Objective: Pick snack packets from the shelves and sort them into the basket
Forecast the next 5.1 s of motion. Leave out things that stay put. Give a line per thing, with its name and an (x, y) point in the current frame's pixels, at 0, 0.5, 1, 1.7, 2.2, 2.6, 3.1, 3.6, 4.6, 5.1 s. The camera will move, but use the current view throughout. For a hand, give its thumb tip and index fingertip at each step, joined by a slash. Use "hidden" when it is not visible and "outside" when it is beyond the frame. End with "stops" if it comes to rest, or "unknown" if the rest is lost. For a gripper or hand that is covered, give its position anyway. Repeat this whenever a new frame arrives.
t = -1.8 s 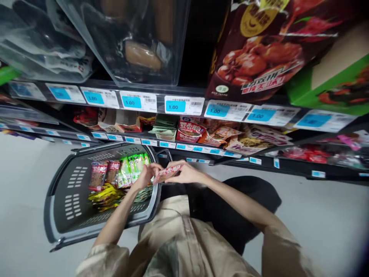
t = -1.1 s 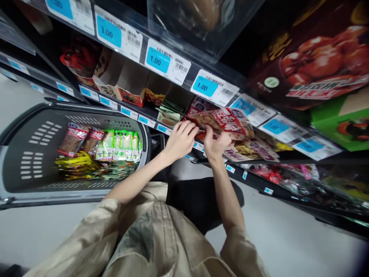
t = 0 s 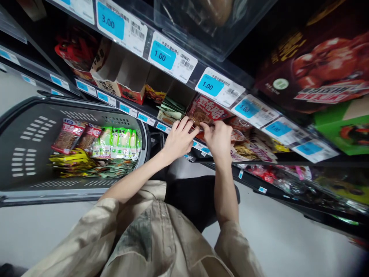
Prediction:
red snack packet: (209, 114) (207, 115) (205, 117) (201, 118) stops
left hand: (190, 138)/(199, 127) (194, 135)/(199, 129) (192, 134)/(194, 131) (103, 134)/(108, 132) (80, 165)/(85, 159) (87, 161)/(85, 160) (84, 155)/(89, 150) (83, 151)/(89, 150) (172, 145)/(173, 144) (171, 144)/(171, 142)
right hand: (202, 122)/(203, 129) (204, 128)/(204, 133) (197, 129)/(209, 135) (192, 124)/(207, 134) (195, 146)/(203, 144) (181, 154)/(178, 153) (176, 156)/(172, 155) (172, 155)/(169, 155) (168, 150)/(170, 152) (168, 149)/(169, 153)

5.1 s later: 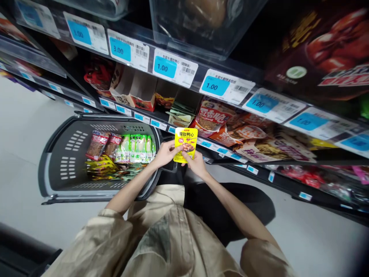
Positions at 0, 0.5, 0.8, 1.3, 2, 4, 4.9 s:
yellow snack packet: (185, 145) (161, 145) (159, 146) (187, 149) (196, 155) (156, 104) (158, 109)
left hand: (183, 147)/(184, 145) (171, 140)/(168, 144) (170, 139)/(167, 144) (177, 143)/(178, 145) (159, 107)/(165, 103) (152, 105)/(151, 103) (109, 94)/(107, 91)
right hand: (181, 152)/(182, 156) (172, 175)/(174, 172) (172, 172)/(174, 170) (180, 155)/(181, 152) (190, 161)/(185, 152) (178, 163)/(175, 154) (178, 164)/(173, 157)

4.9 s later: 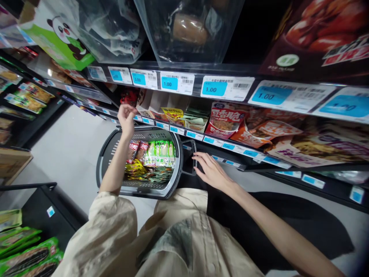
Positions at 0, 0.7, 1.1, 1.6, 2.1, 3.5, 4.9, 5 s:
green and white panda packet: hidden hidden hidden hidden (184, 154) (187, 152) (168, 149) (167, 150)
green and white panda packet: hidden hidden hidden hidden (193, 161) (204, 156) (200, 159) (201, 159)
left hand: (137, 110)/(136, 108) (163, 154)/(162, 144) (161, 155)/(161, 146) (154, 158)/(154, 156) (177, 148)/(178, 144) (188, 158)/(187, 149) (174, 145)/(172, 150) (175, 146)/(172, 150)
right hand: (196, 167)/(192, 160) (197, 170)/(191, 163) (198, 171)/(191, 165) (199, 173)/(192, 168) (176, 168)/(178, 150) (197, 157)/(200, 155) (197, 152)/(199, 154) (197, 152)/(199, 154)

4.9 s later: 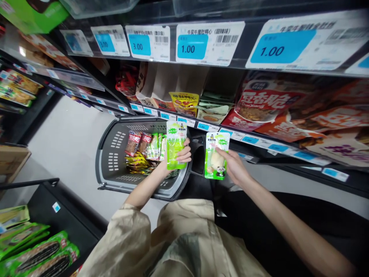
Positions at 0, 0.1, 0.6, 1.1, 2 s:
green and white panda packet: (176, 145) (176, 145) (174, 145) (174, 145) (198, 146)
green and white panda packet: (216, 155) (217, 156) (224, 162) (250, 160) (253, 161)
left hand: (184, 139)/(182, 146) (185, 141)/(182, 146) (183, 137)/(179, 146) (185, 141)/(180, 147) (196, 145)/(189, 143)
right hand: (213, 148)/(213, 149) (213, 148)/(214, 149) (221, 144)/(214, 146) (235, 149)/(225, 151) (237, 146)/(226, 150)

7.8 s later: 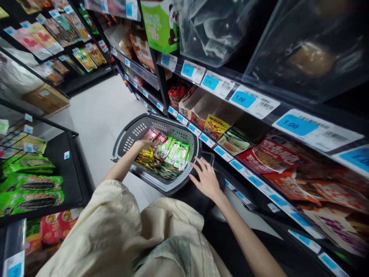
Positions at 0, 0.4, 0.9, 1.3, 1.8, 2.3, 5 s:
yellow snack packet: hidden hidden hidden (206, 168) (223, 177) (224, 178) (274, 201)
yellow snack packet: hidden hidden hidden (211, 163) (233, 174) (222, 170) (193, 157)
right hand: (190, 174)/(190, 164) (190, 174)/(191, 164) (190, 174)/(190, 163) (211, 163)/(206, 159) (229, 172)/(226, 172) (232, 174)/(228, 172) (267, 187)/(247, 178)

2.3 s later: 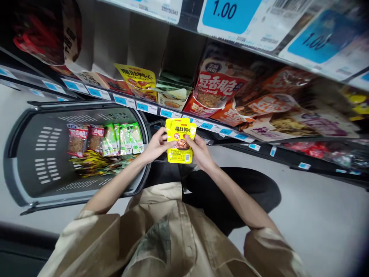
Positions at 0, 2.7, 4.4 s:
yellow snack packet: (180, 143) (226, 141) (184, 151)
yellow snack packet: (175, 136) (142, 138) hidden
left hand: (178, 144)/(174, 131) (150, 130)/(151, 137) unknown
right hand: (185, 136)/(182, 134) (217, 131)/(199, 131) (184, 142)/(187, 138)

